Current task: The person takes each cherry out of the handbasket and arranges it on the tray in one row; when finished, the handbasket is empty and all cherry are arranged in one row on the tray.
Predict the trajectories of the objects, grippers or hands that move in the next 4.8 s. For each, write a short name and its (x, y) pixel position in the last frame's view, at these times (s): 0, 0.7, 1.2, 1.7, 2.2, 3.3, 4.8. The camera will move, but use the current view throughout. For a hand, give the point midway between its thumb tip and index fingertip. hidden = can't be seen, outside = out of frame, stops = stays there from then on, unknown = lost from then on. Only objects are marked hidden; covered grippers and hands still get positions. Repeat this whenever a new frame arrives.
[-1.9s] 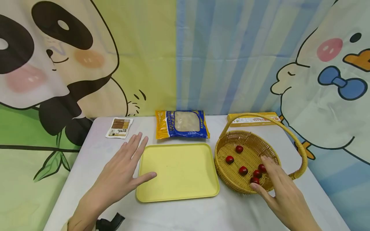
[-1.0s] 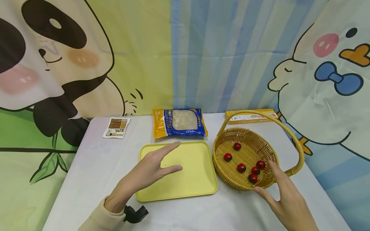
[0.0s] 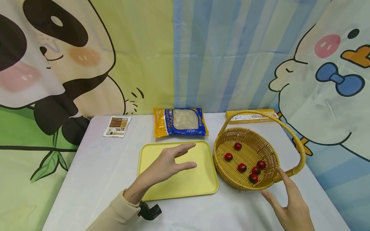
left hand: (195, 155) (203, 154) (213, 151) (225, 151) (229, 151) (230, 158) (236, 158)
right hand: (271, 179) (286, 183) (287, 176) stops

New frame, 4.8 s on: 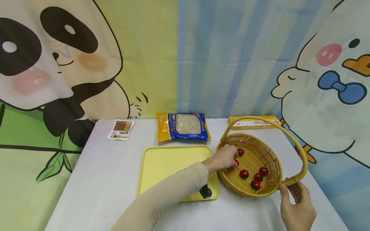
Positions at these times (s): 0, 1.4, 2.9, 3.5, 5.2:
red cherry: (236, 163) (238, 155) (165, 152) (153, 156) (151, 159)
left hand: (238, 163) (240, 157) (165, 153) (153, 156) (216, 158)

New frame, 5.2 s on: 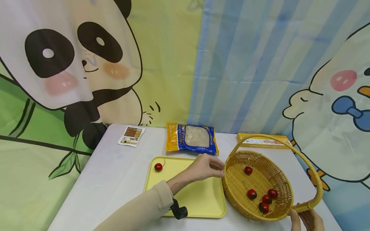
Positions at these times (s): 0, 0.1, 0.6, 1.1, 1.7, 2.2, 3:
left hand: (225, 172) (226, 173) (239, 177) (250, 185) (256, 190) (256, 194) (256, 197)

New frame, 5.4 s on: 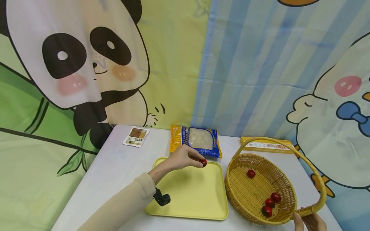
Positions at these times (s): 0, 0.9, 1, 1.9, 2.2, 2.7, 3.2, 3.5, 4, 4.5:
red cherry: (203, 163) (179, 167) (179, 166) (176, 171) stops
left hand: (203, 164) (178, 168) (178, 168) (177, 171) (188, 165) (224, 160) (233, 160) (239, 162) (249, 165) (255, 167)

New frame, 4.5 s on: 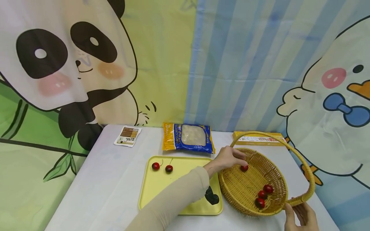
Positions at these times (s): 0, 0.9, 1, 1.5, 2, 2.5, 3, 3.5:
red cherry: (244, 167) (244, 167) (244, 167) (245, 168) (245, 168) (246, 167) (248, 167) (254, 168)
left hand: (247, 161) (249, 163) (249, 163) (249, 163) (249, 165) (247, 166) (249, 167) (255, 169)

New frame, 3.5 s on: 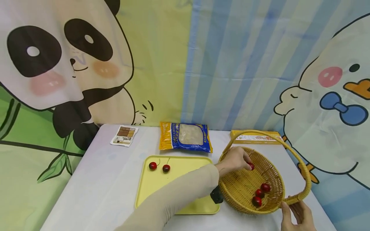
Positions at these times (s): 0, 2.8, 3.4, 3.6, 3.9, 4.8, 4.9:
red cherry: (251, 167) (176, 168) stops
left hand: (252, 168) (177, 166) (213, 162) (222, 163) (233, 169) (259, 191) (260, 192)

